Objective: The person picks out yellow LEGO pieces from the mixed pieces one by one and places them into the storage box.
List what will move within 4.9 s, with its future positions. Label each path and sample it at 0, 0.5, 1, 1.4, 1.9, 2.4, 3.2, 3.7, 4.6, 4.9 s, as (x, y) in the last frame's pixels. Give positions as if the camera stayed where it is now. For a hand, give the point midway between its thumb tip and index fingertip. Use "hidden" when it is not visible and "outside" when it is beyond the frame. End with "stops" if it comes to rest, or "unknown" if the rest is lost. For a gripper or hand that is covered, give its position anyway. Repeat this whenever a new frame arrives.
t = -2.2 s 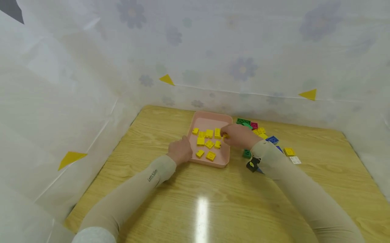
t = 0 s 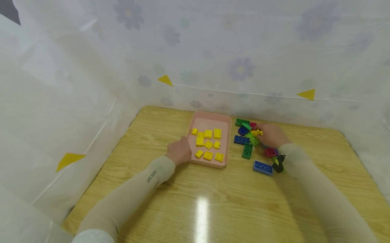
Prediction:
yellow LEGO piece: (260, 135) (258, 134) (257, 132) (240, 129) (220, 135) (218, 138) (222, 139) stops
right hand: (257, 133) (258, 136) (257, 133) (238, 132) (220, 143) (219, 139) (238, 130) (256, 129) (261, 134) (261, 136)

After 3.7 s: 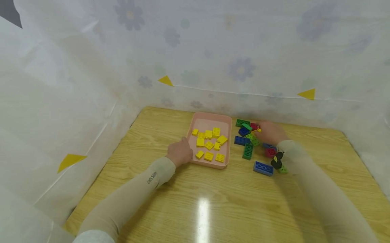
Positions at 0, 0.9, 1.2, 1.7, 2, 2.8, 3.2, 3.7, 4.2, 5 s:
yellow LEGO piece: (260, 130) (261, 130) (261, 131) (252, 130) (232, 138) (208, 149) (205, 148) stops
right hand: (256, 129) (262, 134) (262, 136) (252, 132) (231, 140) (208, 152) (206, 151) (205, 150) (207, 148) (254, 134)

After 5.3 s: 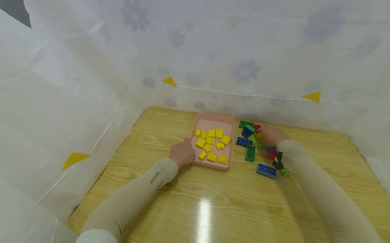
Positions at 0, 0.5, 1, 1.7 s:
yellow LEGO piece: (258, 136) (258, 134) (257, 133) (219, 147)
right hand: (261, 137) (259, 137) (256, 135) (219, 148)

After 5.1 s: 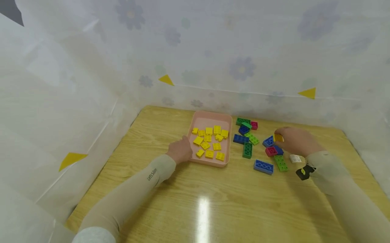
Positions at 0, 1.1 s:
yellow LEGO piece: (278, 138) (198, 144)
right hand: (276, 141) (200, 146)

